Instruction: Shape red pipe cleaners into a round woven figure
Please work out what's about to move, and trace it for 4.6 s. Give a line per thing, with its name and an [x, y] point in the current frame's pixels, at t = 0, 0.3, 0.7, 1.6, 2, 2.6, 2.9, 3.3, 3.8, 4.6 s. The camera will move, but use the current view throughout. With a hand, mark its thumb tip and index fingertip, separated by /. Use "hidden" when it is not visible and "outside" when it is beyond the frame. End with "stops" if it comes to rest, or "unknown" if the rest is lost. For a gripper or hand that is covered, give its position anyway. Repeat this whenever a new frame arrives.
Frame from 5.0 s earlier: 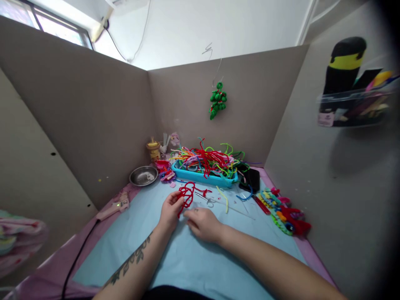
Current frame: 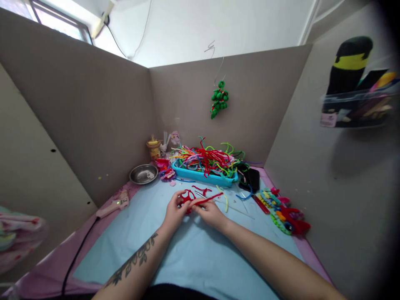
red woven pipe cleaner figure: [188, 199] [192, 202] [189, 197] [191, 199] [191, 199] [193, 202] [196, 195] [195, 195] [193, 198] [193, 199]
left hand: [190, 202]/[187, 192] [194, 207]/[192, 195] [188, 199]/[182, 188] [191, 202]/[186, 191] [190, 201]/[185, 191] [190, 203]/[187, 192] [191, 204]/[191, 200] [189, 204]/[190, 203] [191, 203]/[188, 190] [190, 202]/[187, 194]
right hand: [192, 206]/[189, 208] [208, 184]/[205, 186] [196, 199]/[194, 197] [195, 201]/[196, 204] [196, 197]/[196, 201] [196, 199]/[197, 204] [201, 193]/[201, 198] [200, 194]/[200, 200] [196, 199]/[197, 202] [202, 192]/[200, 196]

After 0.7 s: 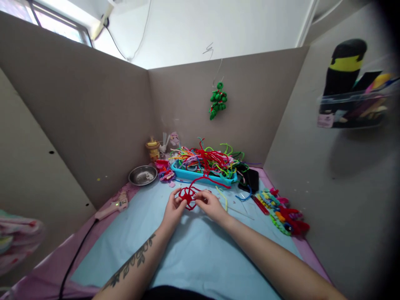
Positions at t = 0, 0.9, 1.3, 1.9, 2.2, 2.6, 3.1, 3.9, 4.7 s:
left hand: [187, 199]/[182, 189] [190, 203]/[186, 192] [189, 201]/[185, 192] [189, 204]/[186, 193] [190, 205]/[190, 201] [188, 205]/[189, 204] [191, 203]/[187, 191] [190, 203]/[187, 195] [189, 202]/[186, 191]
right hand: [196, 200]/[194, 198] [194, 201]/[195, 205] [196, 198]/[196, 202] [195, 200]/[196, 205] [201, 193]/[201, 199] [199, 194]/[200, 201] [195, 199]/[196, 203] [201, 193]/[199, 197] [194, 202]/[195, 200]

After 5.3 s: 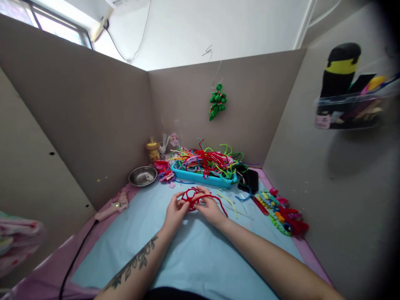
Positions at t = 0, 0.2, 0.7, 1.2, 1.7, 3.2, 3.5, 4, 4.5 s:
red woven pipe cleaner figure: [191, 199] [191, 201] [191, 201] [192, 201] [194, 198] [189, 209] stops

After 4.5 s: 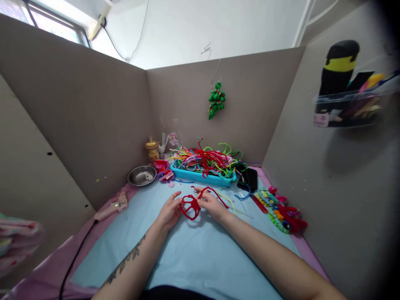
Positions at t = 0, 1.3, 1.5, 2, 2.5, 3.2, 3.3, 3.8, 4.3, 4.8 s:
red woven pipe cleaner figure: [190, 208] [194, 195] [193, 196] [194, 196] [197, 194] stops
left hand: [184, 199]/[181, 192] [191, 204]/[184, 189] [192, 204]/[184, 189] [187, 201]/[181, 188] [191, 207]/[189, 203] [207, 225]/[209, 223] [207, 225]/[210, 224] [190, 208]/[192, 210] [206, 221]/[208, 221] [206, 223]/[206, 226]
right hand: [196, 201]/[196, 202] [199, 193]/[198, 195] [199, 194]/[198, 196] [199, 193]/[200, 197] [203, 192]/[204, 192] [202, 193]/[203, 196] [202, 193]/[202, 196] [203, 193]/[205, 193] [204, 192]/[208, 195] [204, 193]/[208, 196]

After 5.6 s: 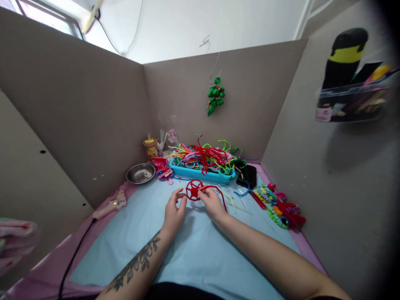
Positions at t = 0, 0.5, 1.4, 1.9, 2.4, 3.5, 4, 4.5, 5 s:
red woven pipe cleaner figure: [194, 191] [191, 195] [180, 193] [177, 191] [191, 195] [190, 195] [180, 191] [186, 194] [193, 196]
left hand: [185, 198]/[183, 189] [190, 201]/[192, 193] [181, 195]/[179, 192] [179, 192]/[175, 190] [189, 199]/[187, 196] [188, 199]/[185, 195] [180, 194]/[176, 190] [186, 197]/[183, 194] [192, 203]/[190, 200]
right hand: [199, 192]/[200, 193] [196, 196]/[198, 196] [195, 195]/[196, 198] [201, 191]/[203, 194] [195, 199]/[193, 197] [198, 196]/[195, 193] [197, 195]/[199, 197] [200, 189]/[201, 191] [198, 190]/[200, 194]

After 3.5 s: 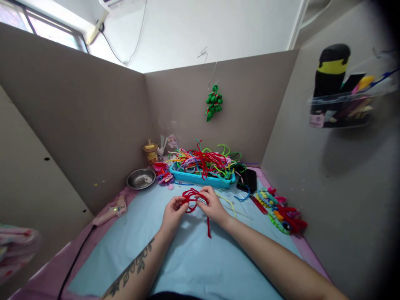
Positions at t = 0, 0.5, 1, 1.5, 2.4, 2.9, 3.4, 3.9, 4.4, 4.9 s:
red woven pipe cleaner figure: [191, 200] [180, 197] [187, 199] [193, 201] [192, 199] [192, 196] [192, 200] [186, 198] [191, 203] [191, 203]
left hand: [188, 204]/[186, 200] [181, 199]/[177, 196] [187, 202]/[184, 199] [192, 208]/[191, 205] [191, 207]/[190, 205] [189, 204]/[186, 201] [190, 204]/[186, 201] [186, 201]/[183, 199] [192, 207]/[190, 204] [193, 207]/[190, 197]
right hand: [198, 201]/[196, 198] [197, 200]/[200, 203] [200, 194]/[202, 196] [199, 195]/[201, 199] [199, 201]/[197, 190] [192, 213]/[189, 209] [187, 231]/[187, 233] [196, 215]/[192, 209] [198, 206]/[191, 199] [197, 205]/[194, 202]

